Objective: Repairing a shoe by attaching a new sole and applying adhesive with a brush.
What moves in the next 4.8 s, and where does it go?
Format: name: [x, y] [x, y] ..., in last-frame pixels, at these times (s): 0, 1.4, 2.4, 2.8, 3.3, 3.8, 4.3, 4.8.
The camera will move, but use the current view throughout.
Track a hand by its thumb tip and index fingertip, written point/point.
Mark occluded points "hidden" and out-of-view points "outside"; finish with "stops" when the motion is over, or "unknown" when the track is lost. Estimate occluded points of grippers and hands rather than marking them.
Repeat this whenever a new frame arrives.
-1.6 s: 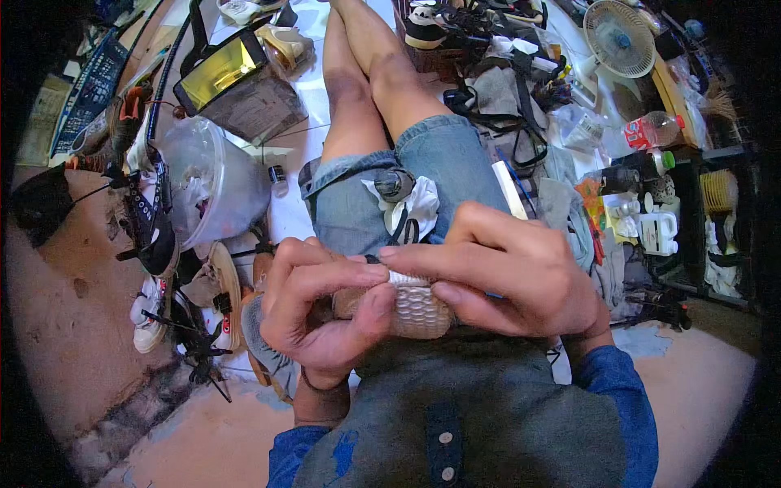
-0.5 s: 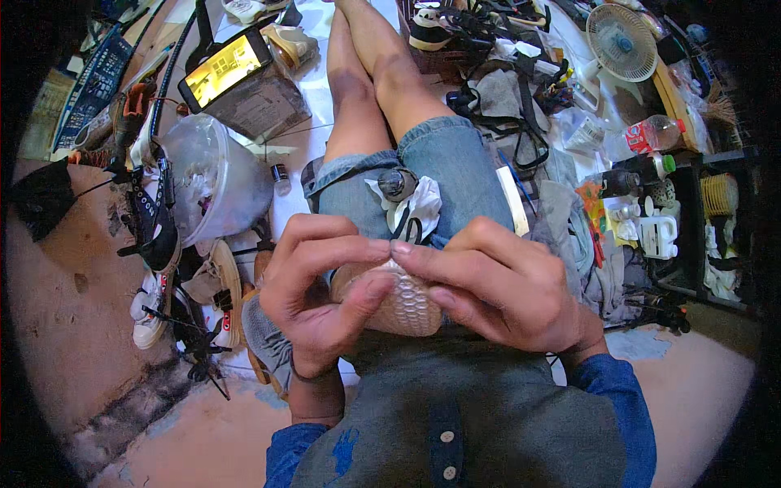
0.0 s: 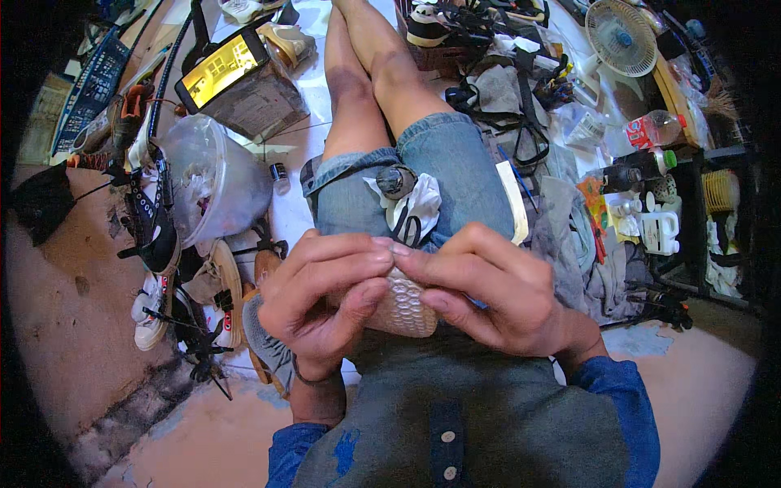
shoe with tan honeycomb sole: [398, 299] [379, 284] [386, 286] [393, 283] [392, 284] [386, 286] [378, 285] [366, 284]
left hand: [386, 277]/[372, 256] [322, 278]/[356, 208] [392, 275]/[379, 232] [393, 271]/[377, 234] [391, 270]/[374, 235] [387, 272]/[380, 240] [386, 266]/[384, 237] [367, 260]/[364, 228]
right hand: [427, 298]/[403, 254] [421, 279]/[393, 239] [411, 280]/[391, 233] [433, 295]/[409, 237] [449, 283]/[414, 242] [435, 292]/[406, 244] [425, 287]/[401, 241] [402, 292]/[385, 232]

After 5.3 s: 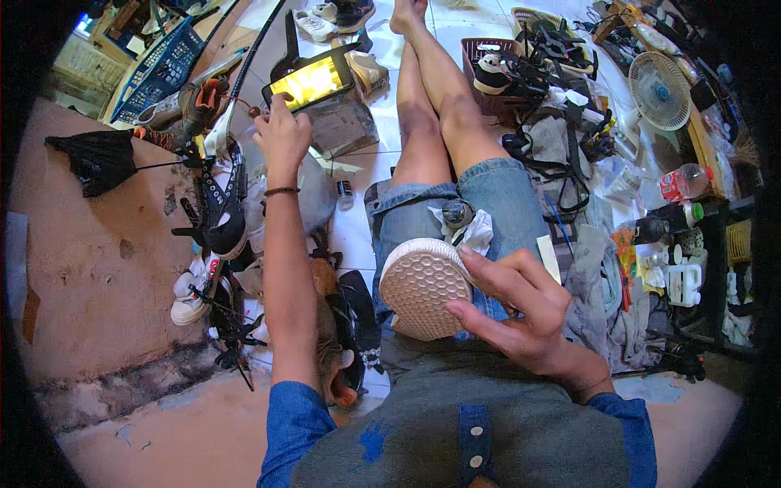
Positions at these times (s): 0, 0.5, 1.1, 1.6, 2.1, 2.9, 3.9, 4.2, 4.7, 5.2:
left hand: [299, 116]/[284, 94] [380, 226]/[391, 177] [455, 282]/[454, 244] [457, 275]/[451, 239] [457, 269]/[453, 243] [433, 244]/[416, 217] [427, 243]/[432, 225] [432, 248]/[431, 227] [432, 252]/[434, 231] [432, 259]/[429, 236]

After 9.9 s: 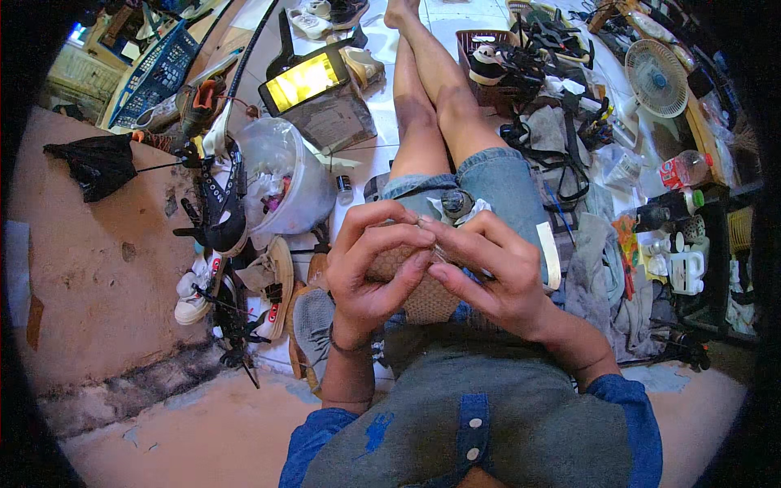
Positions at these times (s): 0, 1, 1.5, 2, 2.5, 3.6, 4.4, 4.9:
right hand: [439, 271]/[430, 222] [439, 273]/[430, 224] [439, 272]/[431, 223] [434, 265]/[427, 216] [440, 265]/[433, 208] [439, 266]/[439, 207] [447, 265]/[442, 222] [447, 263]/[440, 229]

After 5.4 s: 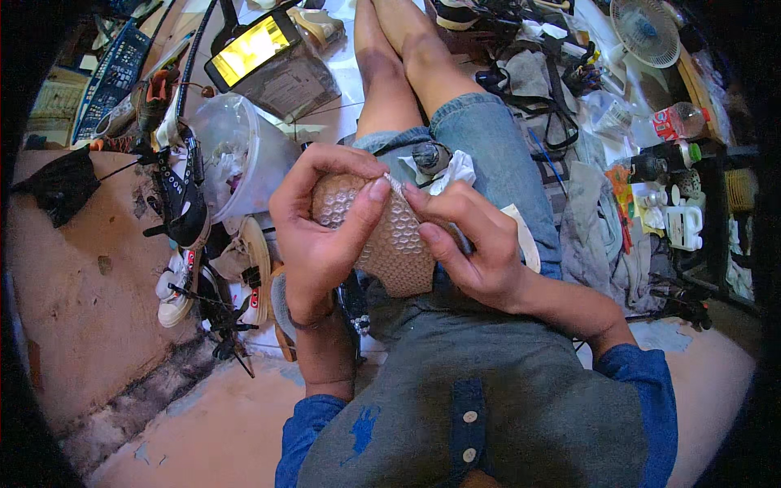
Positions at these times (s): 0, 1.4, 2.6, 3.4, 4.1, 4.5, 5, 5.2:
shoe with tan honeycomb sole: [384, 235] [372, 231] [374, 258] [378, 259] [382, 258] stops
left hand: [383, 183]/[368, 170] [354, 162]/[350, 161] [369, 239]/[338, 207] [371, 245]/[351, 212] [356, 270]/[355, 208] [261, 342]/[335, 220] [289, 359]/[357, 223] [308, 350]/[357, 219]
right hand: [423, 230]/[410, 198] [402, 247]/[387, 187] [397, 251]/[360, 209] [401, 253]/[369, 208] [405, 254]/[377, 205] [411, 258]/[380, 210] [417, 248]/[392, 202] [416, 249]/[387, 202]

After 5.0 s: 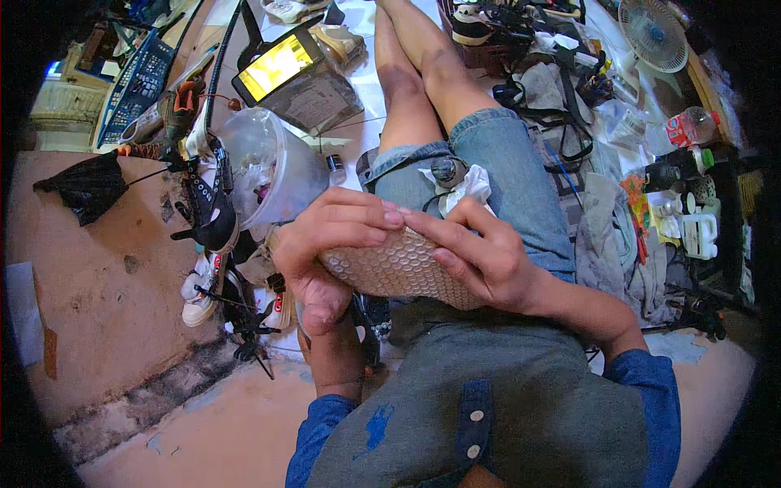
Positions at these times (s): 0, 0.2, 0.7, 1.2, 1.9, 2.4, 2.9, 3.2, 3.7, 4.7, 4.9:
shoe with tan honeycomb sole: [403, 264] [402, 262] [410, 265] [411, 257] [411, 252] [412, 246] [406, 249] [408, 249] [444, 270] [502, 267] [484, 251]
left hand: [311, 351]/[377, 232] [329, 343]/[377, 229] [367, 322]/[382, 233] [397, 224]/[381, 204] [396, 204]/[382, 201] [396, 196]/[377, 189] [369, 187]/[363, 178] [372, 187]/[359, 162] [397, 194]/[358, 146] [410, 370]/[392, 105] [450, 316]/[445, 145]
right hand: [432, 257]/[409, 213] [431, 257]/[404, 214] [437, 259]/[408, 215] [435, 256]/[409, 208] [435, 259]/[419, 211] [434, 250]/[418, 206] [430, 252]/[407, 207] [424, 255]/[395, 207] [361, 155]/[323, 100] [459, 37]/[313, 31] [520, 45]/[385, 27]

